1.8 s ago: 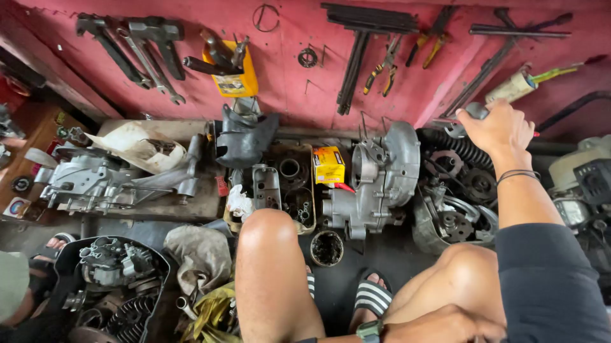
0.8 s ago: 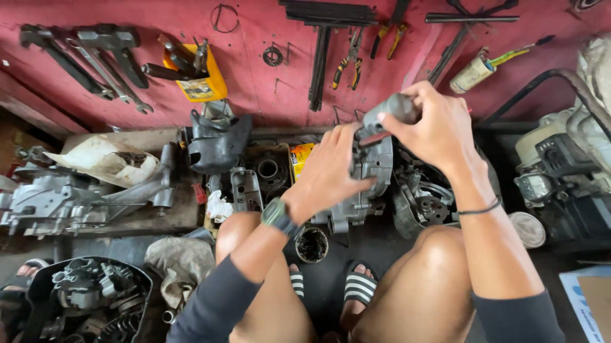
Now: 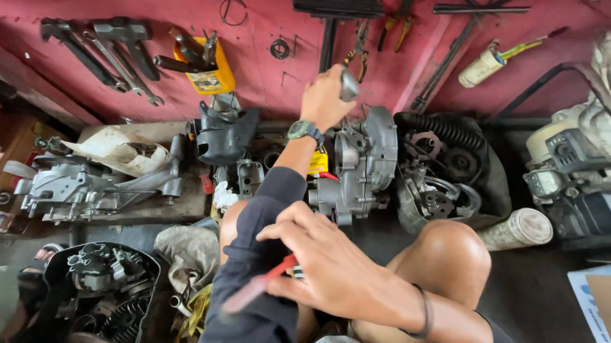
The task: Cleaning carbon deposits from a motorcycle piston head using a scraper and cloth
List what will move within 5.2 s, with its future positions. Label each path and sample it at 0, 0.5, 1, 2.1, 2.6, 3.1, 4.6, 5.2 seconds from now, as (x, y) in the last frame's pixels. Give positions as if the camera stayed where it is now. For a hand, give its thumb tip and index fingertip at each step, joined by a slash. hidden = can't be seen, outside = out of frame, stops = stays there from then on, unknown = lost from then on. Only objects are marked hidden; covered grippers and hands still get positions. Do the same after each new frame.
grey metal piston: (347, 87) (320, 94) (294, 73) (318, 99) (328, 158) (330, 162) (327, 158) (325, 157)
red-handled scraper: (267, 279) (306, 248) (337, 224) (403, 138) (352, 156) (354, 158) (372, 148) (386, 142)
left hand: (350, 100)/(342, 74) (326, 108)/(313, 89) (308, 82)/(290, 69) (332, 122)/(327, 76) (352, 174)/(344, 138) (349, 174)/(342, 141) (347, 168)/(340, 139) (347, 170)/(338, 135)
right hand: (266, 294)/(262, 237) (267, 307)/(273, 298) (300, 259)/(297, 256) (418, 122)/(405, 148) (353, 124)/(370, 136) (355, 128)/(372, 138) (370, 123)/(388, 137) (385, 118)/(403, 133)

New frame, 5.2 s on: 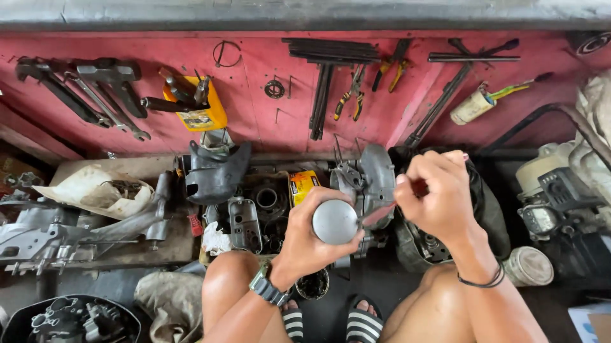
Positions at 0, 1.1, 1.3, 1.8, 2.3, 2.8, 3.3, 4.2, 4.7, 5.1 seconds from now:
grey metal piston: (335, 222) (342, 228) (343, 228) (343, 232) (343, 232) stops
red-handled scraper: (395, 203) (387, 206) (373, 222) (367, 233) (382, 211) (387, 206) (381, 209) (386, 202) (383, 208) (377, 219)
left hand: (358, 234)/(349, 201) (362, 240)/(354, 209) (362, 238)/(354, 209) stops
right hand: (393, 179)/(412, 194) (382, 183)/(404, 197) (371, 192)/(394, 203) (367, 199)/(387, 210) (374, 189)/(395, 200) (379, 185)/(399, 197) (379, 184)/(398, 197) (380, 181)/(399, 196) (380, 184)/(401, 200) (374, 193)/(394, 208)

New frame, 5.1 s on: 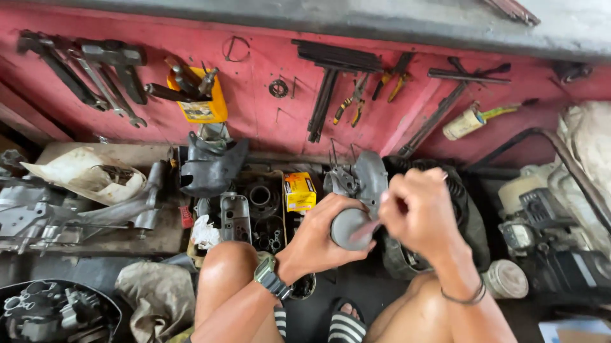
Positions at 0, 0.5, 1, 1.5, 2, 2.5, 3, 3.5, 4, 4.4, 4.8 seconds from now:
red-handled scraper: (381, 220) (395, 207) (391, 212) (372, 231) (387, 210) (394, 207) (374, 225) (376, 224) (389, 205) (375, 227) (390, 207)
right hand: (380, 195)/(398, 211) (394, 186)/(409, 202) (392, 185)/(410, 202) (377, 199)/(394, 214) (388, 188)/(405, 205) (397, 184)/(413, 203) (380, 198)/(393, 209) (381, 195)/(397, 211) (387, 187)/(402, 202) (376, 197)/(395, 212) (391, 185)/(409, 203)

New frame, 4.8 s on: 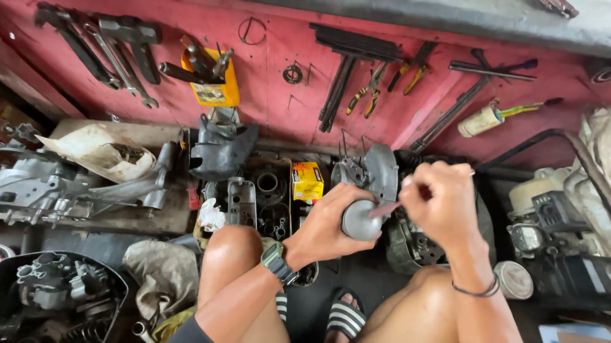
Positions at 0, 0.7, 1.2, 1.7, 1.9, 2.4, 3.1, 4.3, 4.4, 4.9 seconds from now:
red-handled scraper: (400, 203) (393, 210) (400, 201) (390, 209) (384, 214) (403, 191) (371, 219) (380, 210) (396, 199) (394, 204)
right hand: (404, 180)/(420, 200) (397, 186)/(412, 203) (403, 183)/(413, 194) (399, 185)/(407, 195) (392, 189)/(401, 199) (406, 174)/(413, 183) (378, 189)/(395, 205) (386, 185)/(403, 202) (394, 181)/(410, 198) (399, 183)/(412, 196)

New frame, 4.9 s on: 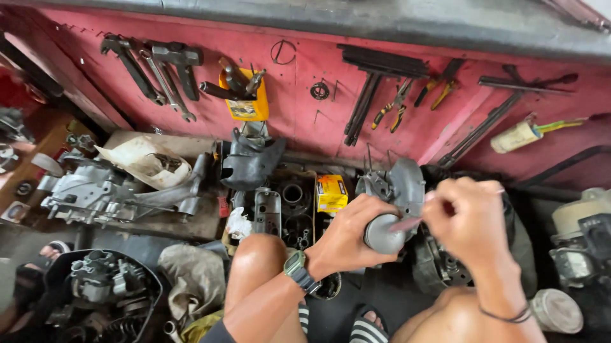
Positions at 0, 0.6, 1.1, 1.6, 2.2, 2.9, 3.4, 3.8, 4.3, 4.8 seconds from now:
red-handled scraper: (422, 219) (431, 219) (427, 225) (409, 235) (427, 226) (408, 236) (424, 221) (404, 241) (424, 224) (424, 223)
right hand: (428, 199)/(442, 212) (433, 197)/(448, 217) (433, 200)/(451, 221) (416, 204)/(436, 223) (429, 199)/(447, 220) (414, 204)/(434, 225) (423, 203)/(439, 219) (410, 210)/(428, 229) (423, 202)/(441, 221) (425, 200)/(443, 220)

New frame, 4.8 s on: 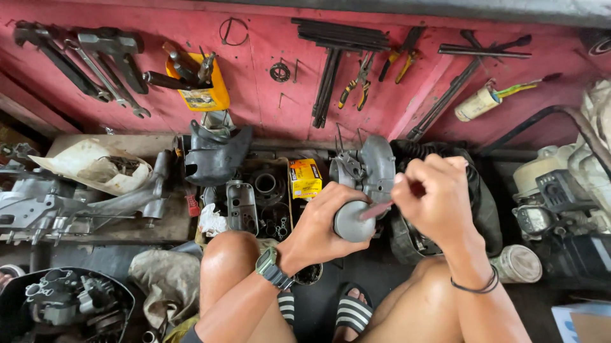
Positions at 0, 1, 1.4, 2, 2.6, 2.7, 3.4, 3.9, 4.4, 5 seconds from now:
red-handled scraper: (392, 202) (374, 222) (382, 212) (388, 208) (388, 207) (388, 207) (374, 218) (374, 220) (386, 207) (374, 216)
right hand: (391, 179)/(410, 197) (377, 191)/(395, 208) (385, 184)/(404, 201) (389, 181)/(409, 200) (388, 180)/(409, 199) (388, 183)/(407, 201) (378, 189)/(397, 203) (378, 188)/(399, 205) (388, 184)/(406, 201) (378, 186)/(400, 205)

